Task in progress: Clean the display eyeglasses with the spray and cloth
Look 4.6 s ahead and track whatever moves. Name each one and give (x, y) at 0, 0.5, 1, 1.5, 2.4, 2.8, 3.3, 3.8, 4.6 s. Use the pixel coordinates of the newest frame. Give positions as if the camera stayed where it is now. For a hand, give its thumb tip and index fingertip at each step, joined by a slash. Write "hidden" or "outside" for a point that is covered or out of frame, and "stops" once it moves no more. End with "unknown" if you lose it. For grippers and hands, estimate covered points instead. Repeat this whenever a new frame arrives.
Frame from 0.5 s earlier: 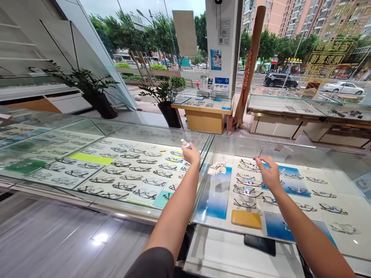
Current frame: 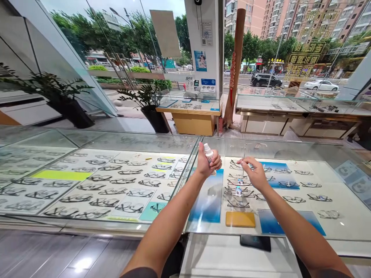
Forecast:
small white spray bottle: (209, 154) (223, 164) (227, 167) (211, 152) (175, 150) stops
thin-framed clear eyeglasses: (246, 154) (236, 161) (245, 154) (247, 154) (247, 153) (249, 152) (248, 153) stops
beige cleaning cloth: (212, 171) (212, 171) (212, 171) (212, 171) (212, 171) (212, 171) (210, 171) (222, 158) (246, 167)
left hand: (200, 140)/(210, 160) (230, 157)/(222, 169) (237, 164)/(224, 172) (216, 148)/(211, 157) (181, 154)/(176, 149) (190, 144)/(183, 139) (205, 169)/(205, 168) (213, 147)/(210, 152) (238, 161)/(234, 161)
right hand: (241, 161)/(238, 165) (234, 171)/(229, 178) (242, 161)/(236, 167) (244, 158)/(239, 162) (245, 156)/(241, 161) (245, 155)/(242, 159) (245, 156)/(241, 160) stops

